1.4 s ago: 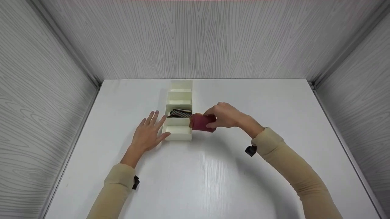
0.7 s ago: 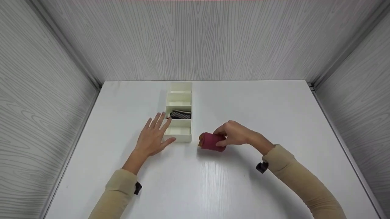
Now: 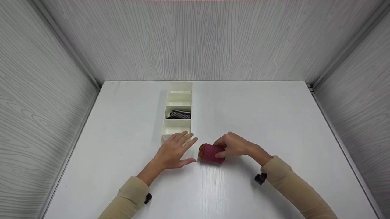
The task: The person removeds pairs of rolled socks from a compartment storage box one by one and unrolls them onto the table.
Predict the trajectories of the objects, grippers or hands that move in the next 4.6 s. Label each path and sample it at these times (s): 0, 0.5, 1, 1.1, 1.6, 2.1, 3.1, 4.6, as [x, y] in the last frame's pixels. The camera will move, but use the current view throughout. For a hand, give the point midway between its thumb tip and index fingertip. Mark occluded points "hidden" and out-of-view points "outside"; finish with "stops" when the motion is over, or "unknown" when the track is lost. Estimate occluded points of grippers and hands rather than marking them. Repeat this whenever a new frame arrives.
maroon sock with purple and yellow stripes: [211, 153] [210, 156] [209, 158] [208, 157] [207, 156] [208, 161] [207, 156] hidden
left hand: [194, 146] [202, 153] [200, 153] [198, 152] [197, 153] [199, 157] [200, 151] [203, 145]
right hand: [212, 150] [211, 153] [208, 153] [207, 151] [207, 155] [207, 159] [210, 153] [214, 147]

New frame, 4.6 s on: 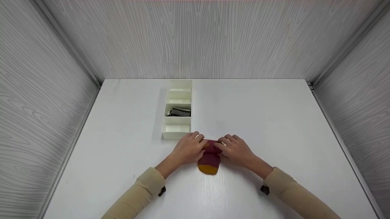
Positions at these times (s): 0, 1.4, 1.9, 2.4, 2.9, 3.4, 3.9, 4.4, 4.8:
left hand: [203, 143] [203, 139] [204, 136] [202, 138] [202, 136] [202, 130] [203, 128] [205, 126] [205, 123]
right hand: [214, 144] [216, 142] [215, 140] [214, 136] [214, 138] [214, 136] [214, 131] [214, 127] [216, 125]

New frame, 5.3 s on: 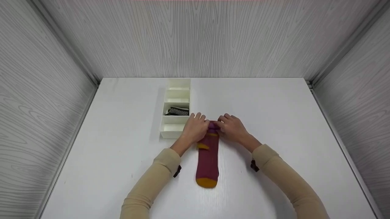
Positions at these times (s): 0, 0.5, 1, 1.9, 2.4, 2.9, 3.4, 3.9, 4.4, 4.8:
maroon sock with purple and yellow stripes: [208, 155] [208, 154] [208, 152] [211, 149] [211, 146] [210, 146] stops
left hand: [204, 121] [203, 120] [204, 115] [206, 134] [205, 146] [204, 145] [204, 147] [205, 166] [203, 175] [203, 170]
right hand: [214, 123] [212, 119] [214, 117] [214, 110] [211, 109] stops

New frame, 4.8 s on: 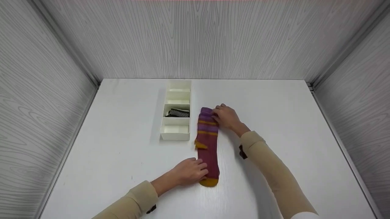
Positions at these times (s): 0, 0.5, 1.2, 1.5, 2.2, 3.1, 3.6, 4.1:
maroon sock with purple and yellow stripes: [208, 147] [208, 148] [212, 148] [220, 147] [230, 145] [231, 146] [229, 150] [229, 150]
left hand: [203, 172] [203, 170] [210, 169] [218, 168] [226, 166] [227, 164] [220, 156] [197, 140]
right hand: [210, 112] [210, 112] [213, 108] [218, 107] [229, 108] [224, 121] [222, 120] [212, 114]

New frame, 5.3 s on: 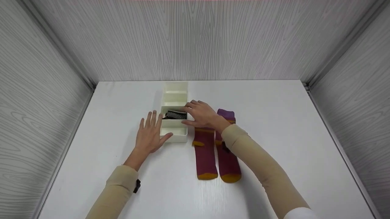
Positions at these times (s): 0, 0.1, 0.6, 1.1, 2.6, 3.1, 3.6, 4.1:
rolled black-and-white striped socks: [175, 115] [175, 115] [175, 115] [174, 115] [173, 115] [173, 115] [174, 112] [182, 110]

